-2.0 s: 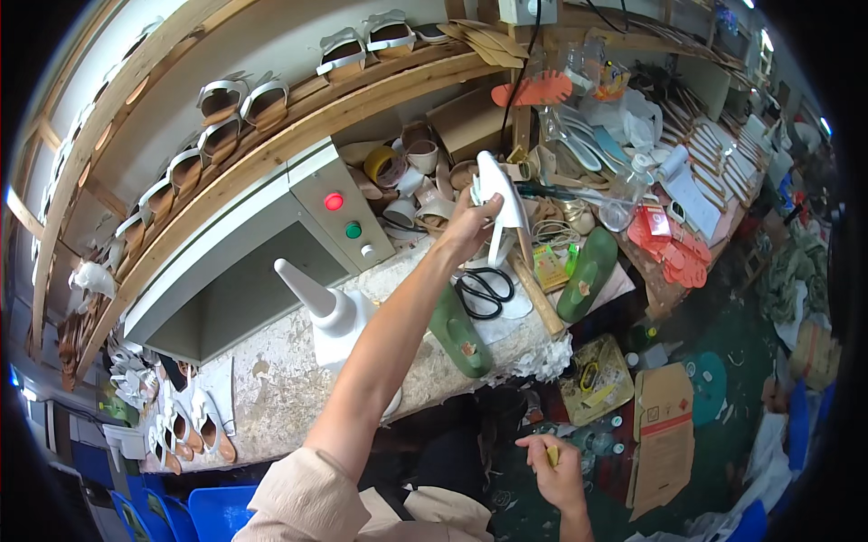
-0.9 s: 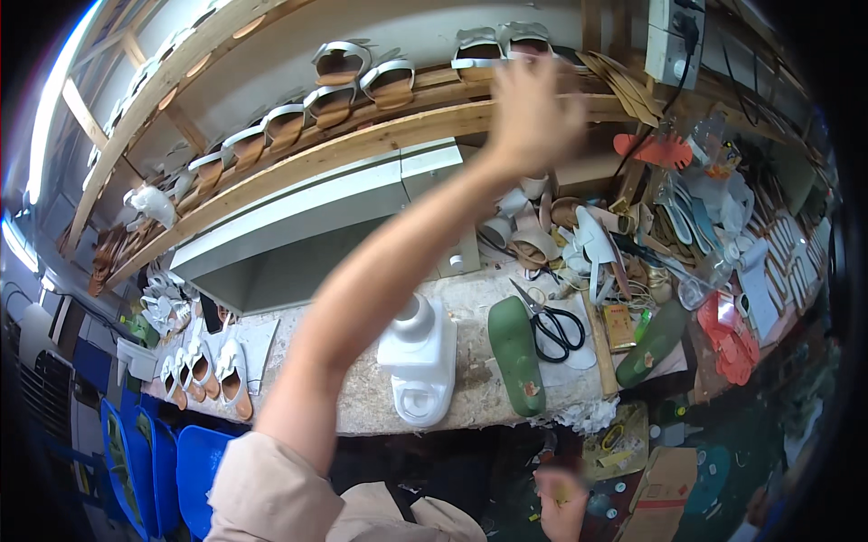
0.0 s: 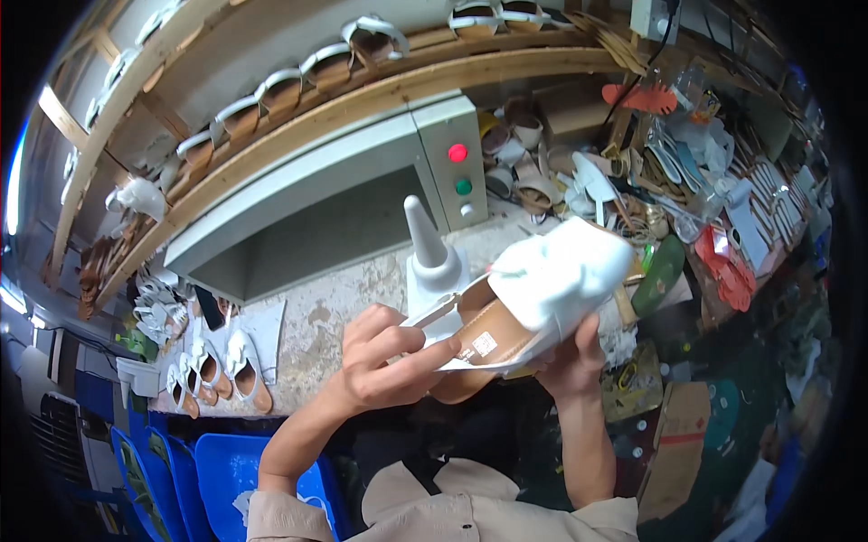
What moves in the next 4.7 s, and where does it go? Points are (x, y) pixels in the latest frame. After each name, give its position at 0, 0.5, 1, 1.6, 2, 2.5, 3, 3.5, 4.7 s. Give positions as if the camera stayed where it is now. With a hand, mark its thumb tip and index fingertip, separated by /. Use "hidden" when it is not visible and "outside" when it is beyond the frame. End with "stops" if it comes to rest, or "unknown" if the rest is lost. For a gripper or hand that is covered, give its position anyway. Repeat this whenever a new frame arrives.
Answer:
white sandal with tan sole: (515, 309) (384, 421) (356, 398) (357, 391) (360, 387) (351, 383) (351, 383) (349, 389) (358, 395)
yellow-handled glue brush: (531, 429) (430, 452) (490, 354) (475, 351) (440, 356) (411, 354) (414, 377) (420, 395) (418, 380)
left hand: (432, 354)/(452, 342) (368, 419)/(411, 398) (322, 395)/(375, 384) (332, 397)/(375, 380) (370, 419)/(380, 384) (382, 421)/(370, 382) (379, 422)/(373, 378) (373, 424)/(370, 376) (369, 417)/(379, 382)
right hand: (592, 322)/(536, 273) (420, 453)/(371, 459) (486, 359)/(483, 344) (475, 357)/(470, 346) (442, 358)/(444, 339) (415, 358)/(423, 337) (412, 386)/(421, 370) (416, 400)/(422, 391) (417, 388)/(420, 370)

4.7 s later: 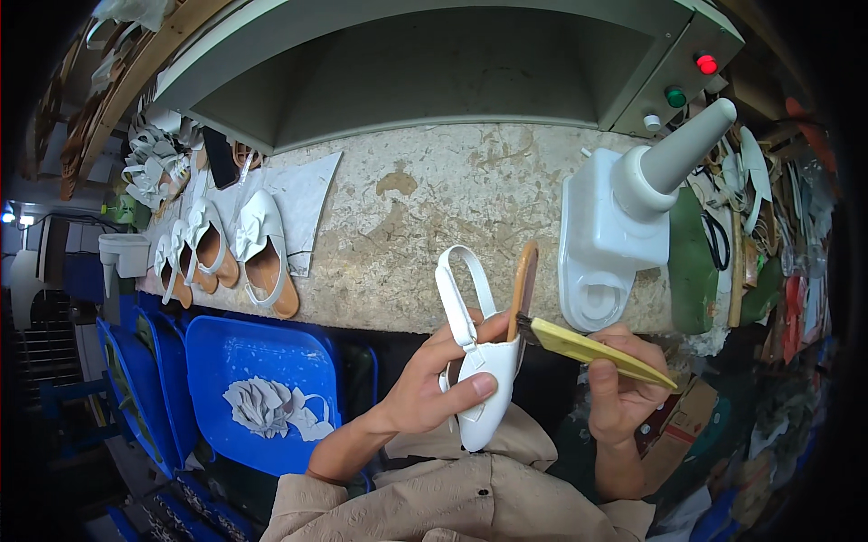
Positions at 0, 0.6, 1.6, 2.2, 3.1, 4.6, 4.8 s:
white sandal with tan sole: (488, 352) (488, 342) (486, 326) (478, 321) (465, 299) (476, 303) (474, 304)
yellow-handled glue brush: (597, 354) (568, 402) (538, 413) (547, 400) (553, 396) (594, 374) (595, 387)
left hand: (489, 383)/(503, 322) (481, 359)/(493, 308) (461, 311)/(493, 296) (458, 350)/(464, 282) (469, 308)/(461, 276) (476, 302)/(479, 273) (474, 299)/(476, 273)
right hand: (590, 365)/(608, 341) (556, 403)/(577, 393) (537, 415)/(542, 410) (539, 400)/(552, 387) (544, 404)/(561, 385) (592, 378)/(614, 352) (591, 390)/(610, 364)

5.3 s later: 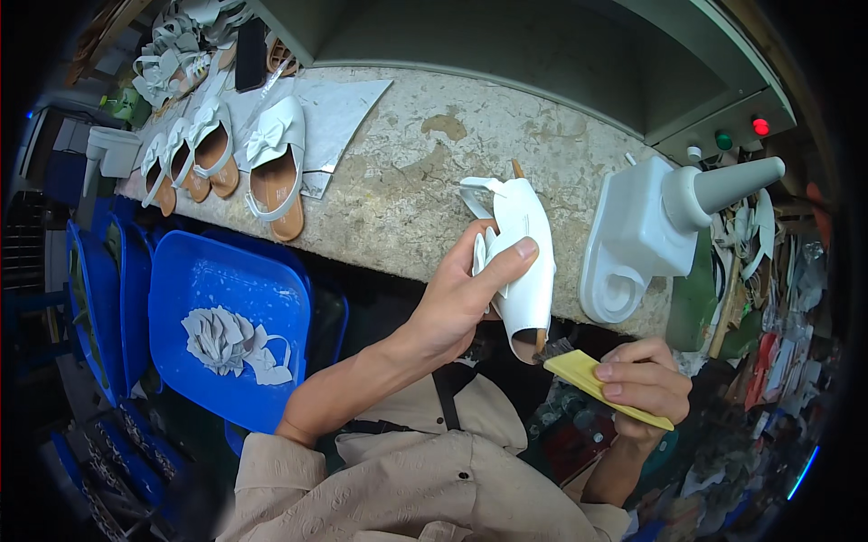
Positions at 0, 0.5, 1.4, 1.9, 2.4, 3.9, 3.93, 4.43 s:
white sandal with tan sole: (518, 262) (521, 251) (530, 299) (533, 294) (527, 297) (474, 295) (477, 296) (521, 310)
yellow-handled glue brush: (604, 385) (672, 392) (679, 370) (659, 368) (649, 375) (648, 301) (649, 299) (649, 352)
left hand: (526, 244)/(523, 226) (522, 220)/(524, 212) (520, 348)/(575, 273) (528, 347)/(565, 255) (529, 351)/(558, 259) (489, 369)/(459, 240) (492, 371)/(466, 242) (523, 375)/(543, 260)
right hand: (599, 401)/(604, 389) (650, 391)/(673, 368) (690, 348)/(677, 322) (654, 376)/(666, 360) (642, 389)/(653, 381) (645, 310)/(646, 295) (648, 309)/(648, 293) (660, 360)/(673, 334)

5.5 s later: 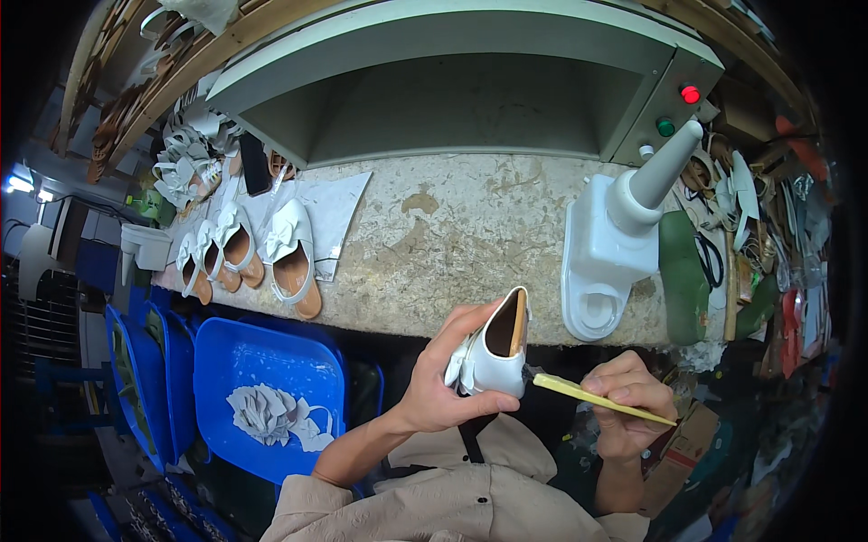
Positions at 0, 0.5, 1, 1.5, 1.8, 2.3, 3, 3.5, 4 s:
white sandal with tan sole: (494, 348) (495, 345) (493, 343) (490, 346) (491, 344) (490, 336) (486, 332) (480, 324) (480, 321)
yellow-handled glue brush: (601, 400) (568, 416) (549, 413) (544, 404) (551, 384) (553, 376) (574, 374) (554, 384) (549, 409)
left hand: (514, 407)/(501, 306) (507, 389)/(497, 310) (479, 358)/(491, 316) (464, 331)/(486, 303) (455, 312)/(480, 294) (487, 337)/(489, 313) (477, 327)/(487, 311) (480, 320)/(480, 297) (479, 310)/(486, 297)
right hand: (588, 402)/(614, 388) (553, 418)/(576, 411) (529, 425)/(548, 415) (528, 419)/(540, 407) (543, 388)/(559, 375) (547, 378)/(562, 361) (565, 382)/(582, 361) (546, 389)/(558, 371) (544, 413)/(552, 400)

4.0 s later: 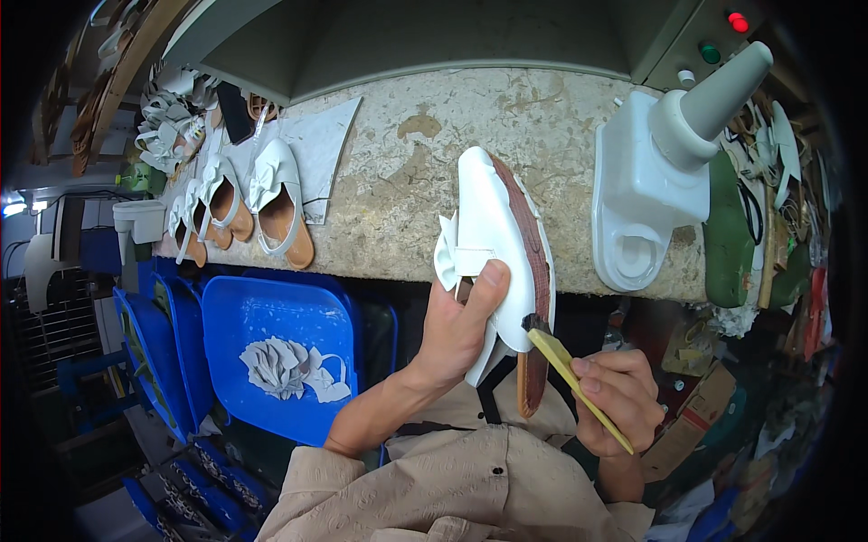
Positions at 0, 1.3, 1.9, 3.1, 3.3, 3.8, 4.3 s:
white sandal with tan sole: (496, 268) (507, 264) (496, 267) (498, 227) (498, 222) (506, 214) (513, 212)
yellow-handled glue brush: (578, 383) (624, 351) (668, 268) (613, 353) (614, 370) (643, 334) (624, 355)
left hand: (494, 256)/(503, 238) (508, 268)/(500, 232) (452, 251)/(485, 237) (513, 248)/(470, 194) (515, 239)/(472, 187) (520, 206)/(487, 172) (520, 182)/(501, 171)
right hand: (571, 385)/(583, 375) (623, 357)/(639, 333) (667, 276)/(666, 259) (607, 360)/(626, 345) (606, 373)/(626, 364) (637, 348)/(656, 324) (627, 366)/(634, 355)

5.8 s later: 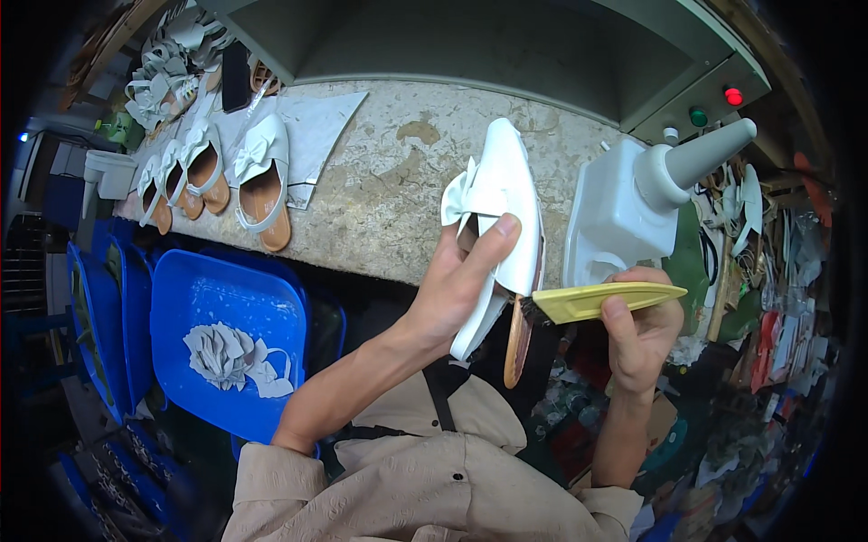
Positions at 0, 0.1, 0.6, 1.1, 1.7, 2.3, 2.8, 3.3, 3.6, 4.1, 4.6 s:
white sandal with tan sole: (499, 237) (496, 236) (494, 239) (500, 251) (509, 264) (501, 251) (497, 254) (498, 267) (500, 269) (506, 283) (504, 277)
yellow-handled glue brush: (604, 299) (607, 300) (611, 332) (605, 322) (620, 292) (606, 343) (559, 370) (605, 347) (606, 318) (642, 243) (597, 363)
left hand: (506, 215)/(512, 200) (507, 223)/(509, 202) (515, 242)/(505, 205) (509, 252)/(518, 233) (515, 276)/(523, 244) (510, 281)/(511, 249) (498, 286)/(501, 248) (485, 289)/(497, 258) (487, 300)/(503, 265) (499, 317)/(501, 248) (496, 309)/(502, 255)
right hand: (607, 304)/(620, 277) (611, 305)/(624, 279) (612, 336)/(626, 306) (606, 324)/(619, 297) (625, 293)/(637, 263) (598, 344)/(626, 334) (551, 368)/(581, 355) (605, 352)/(624, 325) (610, 326)/(618, 295) (643, 259)/(654, 230) (597, 361)/(609, 353)

